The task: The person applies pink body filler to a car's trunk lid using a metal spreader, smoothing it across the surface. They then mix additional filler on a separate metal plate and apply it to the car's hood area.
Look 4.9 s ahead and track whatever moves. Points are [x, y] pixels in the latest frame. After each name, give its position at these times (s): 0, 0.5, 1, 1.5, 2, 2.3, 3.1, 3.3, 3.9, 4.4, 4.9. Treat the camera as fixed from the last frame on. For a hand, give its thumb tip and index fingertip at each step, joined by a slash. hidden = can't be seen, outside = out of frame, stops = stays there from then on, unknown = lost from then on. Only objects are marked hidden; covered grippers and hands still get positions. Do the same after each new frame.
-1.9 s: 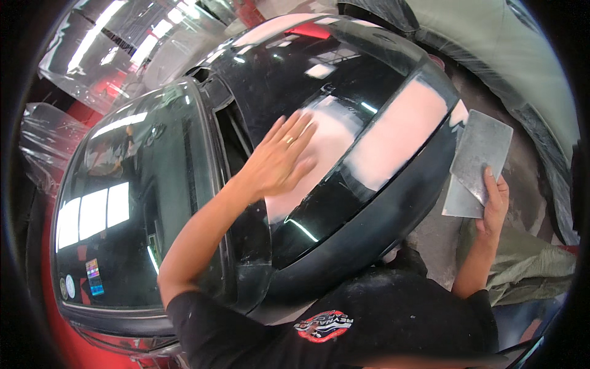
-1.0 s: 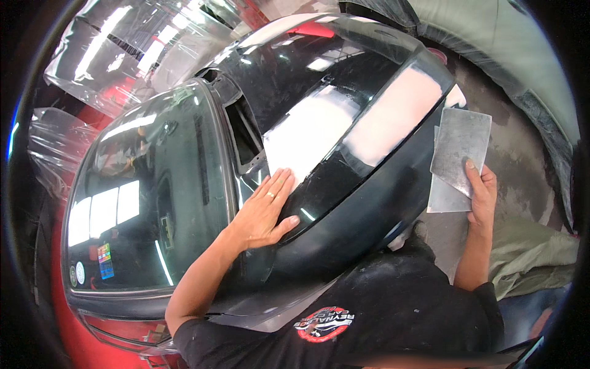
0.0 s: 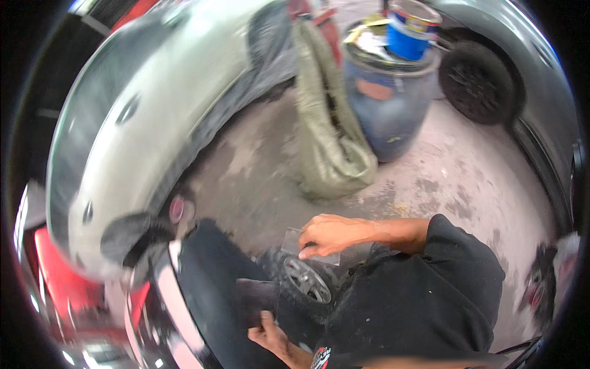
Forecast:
metal mixing plate: [257, 301] [377, 232] [410, 104] [373, 82] [379, 70] [387, 52] [402, 16] [411, 15] [403, 21] [404, 22] [403, 11]
metal spreader plate: [309, 246] [446, 148] [390, 45] [333, 63] [347, 55] [361, 41] outside outside [376, 4] [376, 2] outside
left hand: [266, 308]/[268, 304] [368, 235]/[375, 218] [392, 96]/[387, 83] [360, 78]/[351, 79] [380, 67]/[363, 72] [385, 49]/[372, 53] [394, 9]/[386, 10] [400, 6]/[392, 8] [393, 16]/[387, 15] [393, 16]/[387, 15] [394, 6]/[387, 5]
right hand: [305, 257]/[307, 249] [446, 145]/[442, 143] [405, 55]/[394, 26] outside outside/[405, 5] outside outside outside outside outside outside

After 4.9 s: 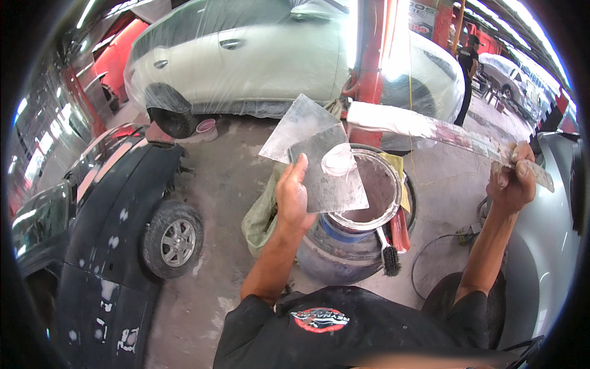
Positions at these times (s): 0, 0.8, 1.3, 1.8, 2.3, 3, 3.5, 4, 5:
metal mixing plate: [329, 172] [246, 183] [256, 238] [241, 242] [231, 263] [220, 280] [224, 280] [228, 279] [270, 292]
metal spreader plate: [297, 125] [225, 142] [243, 197] [232, 201] [226, 225] [207, 247] [211, 250] [217, 248] [256, 254]
long metal stirring stick: [452, 135] [402, 163] stops
red hardener tube: [399, 231] [399, 231] [402, 239] [484, 219] [328, 324] [317, 283] [307, 275] [305, 286] [295, 299]
yellow sandpaper sheet: [396, 173] [385, 175] [384, 171] [396, 180] [396, 180] hidden hidden hidden hidden
left hand: [302, 155]/[317, 149] [216, 177]/[227, 164] [232, 227]/[240, 219] [217, 232]/[228, 226] [207, 250]/[221, 243] [196, 272]/[206, 262] [201, 273]/[211, 265] [205, 270]/[216, 264] [254, 279]/[267, 280]
right hand: [522, 167]/[515, 160] [406, 188]/[407, 176] [393, 227]/[389, 220] [472, 222]/[467, 210] [316, 350]/[321, 330] [314, 302]/[313, 295] [314, 287]/[306, 281] [303, 302]/[301, 293] [310, 309]/[308, 303]

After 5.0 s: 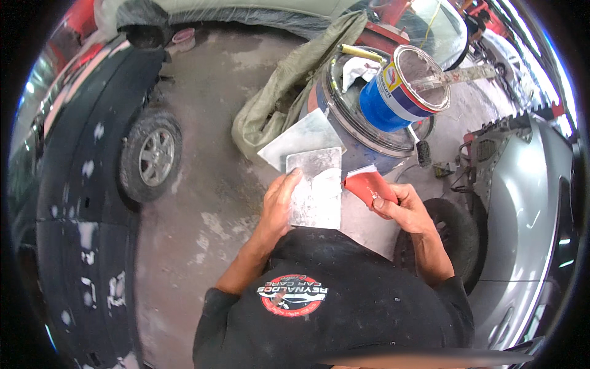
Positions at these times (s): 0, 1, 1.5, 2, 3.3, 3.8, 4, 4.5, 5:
metal mixing plate: [314, 187] [339, 201] [337, 203] [333, 203] [333, 200] [331, 200] [327, 201] [326, 198] [324, 195]
metal spreader plate: [297, 140] [322, 149] stops
red hardener tube: [371, 187] [390, 182] [381, 174] [373, 170] [370, 173] [367, 174] [368, 172] [371, 176] [375, 177]
left hand: [295, 171]/[308, 174] [325, 181]/[337, 187] [325, 181]/[330, 199] [319, 180]/[334, 187] [322, 187]/[327, 191] [319, 192]/[322, 191] [307, 184]/[316, 181] [313, 190]/[316, 196] [315, 188]/[317, 195]
right hand: [373, 203]/[365, 198] [390, 183]/[393, 197] [380, 179]/[374, 186] [373, 175]/[374, 184] [367, 178]/[365, 178] [365, 179]/[366, 179] [362, 180]/[358, 184] [361, 183]/[362, 185] [366, 183]/[369, 176]

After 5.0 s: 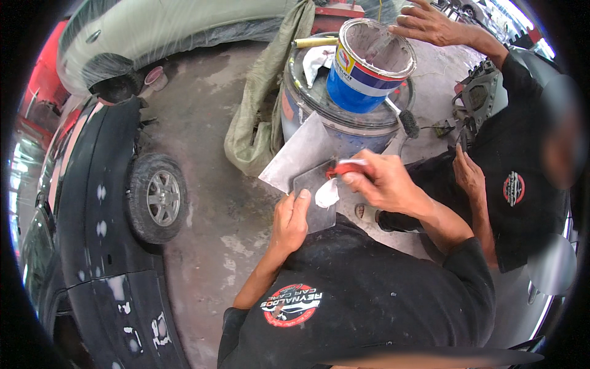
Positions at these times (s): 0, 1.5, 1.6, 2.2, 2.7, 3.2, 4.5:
metal mixing plate: [314, 196] [290, 192] [289, 192] [307, 198] [283, 201] [273, 199] [280, 197]
metal spreader plate: [298, 151] [272, 149] [269, 149] [296, 137] [326, 137] [319, 160] [308, 164]
red hardener tube: [350, 169] [410, 107] stops
left hand: [303, 193]/[309, 198] [264, 187]/[275, 181] [263, 187]/[273, 182] [284, 183]/[298, 167] [262, 201]/[273, 191] [255, 200]/[259, 187] [266, 197]/[272, 185]
right hand: [347, 175]/[349, 167] [416, 115]/[420, 99] [418, 119]/[423, 102] [374, 158]/[351, 155] [334, 135]/[332, 122] [333, 203]/[303, 183] [329, 189]/[305, 176]

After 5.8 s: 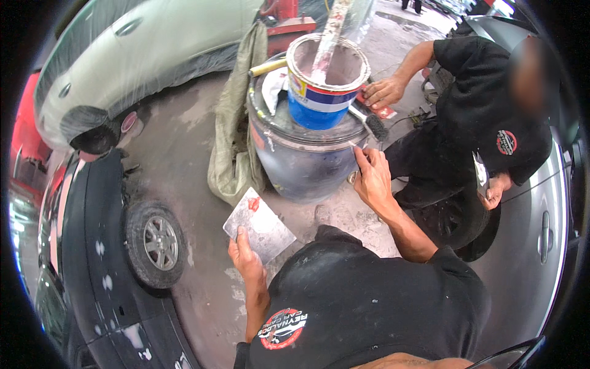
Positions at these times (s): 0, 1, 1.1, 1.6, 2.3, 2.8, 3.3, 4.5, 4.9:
metal mixing plate: [259, 227] [262, 207] [261, 213] [256, 233] [253, 222] [241, 225] [256, 228] [231, 139] [234, 101]
metal spreader plate: [356, 150] [334, 190] [330, 185] [277, 188] [272, 214] [291, 239] hidden [218, 91] [225, 63]
long metal stirring stick: [330, 39] [330, 39] [330, 39] [330, 39] [330, 39] [330, 39] [330, 39] [349, 9] [357, 10]
left hand: [238, 229]/[243, 218] [238, 217]/[246, 201] [238, 222]/[245, 206] [237, 239]/[239, 224] [241, 232]/[249, 217] [215, 224]/[216, 211] [240, 229]/[240, 215] [204, 134]/[213, 126] [207, 97]/[219, 90]
right hand: [361, 171]/[353, 149] [341, 178]/[335, 166] [338, 176]/[332, 165] [308, 214]/[274, 207] [303, 241]/[270, 233] [317, 264]/[304, 268] [317, 193]/[305, 172] [344, 8]/[339, 10] [357, 4]/[357, 16]

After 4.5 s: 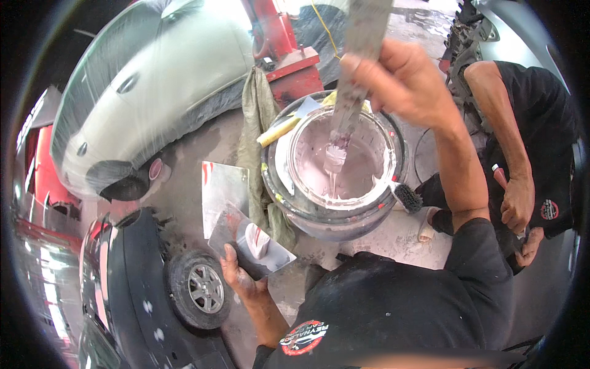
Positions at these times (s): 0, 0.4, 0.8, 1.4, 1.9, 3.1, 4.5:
metal mixing plate: [251, 244] [244, 199] [246, 185] [254, 193] [252, 220] [251, 214] [250, 209]
metal spreader plate: [224, 191] [222, 154] [216, 146] [218, 148] [205, 168] [203, 165] [205, 163]
long metal stirring stick: [355, 78] [365, 70] [418, 47] [359, 1] [298, 90] [318, 94] [337, 67]
left hand: [223, 245]/[229, 231] [214, 204]/[225, 188] [214, 190]/[225, 174] [222, 195]/[235, 177] [218, 227]/[229, 207] [220, 217]/[232, 196] [219, 211]/[230, 190]
right hand: [347, 74]/[341, 72] [365, 57]/[369, 70] [473, 1]/[467, 8] unknown

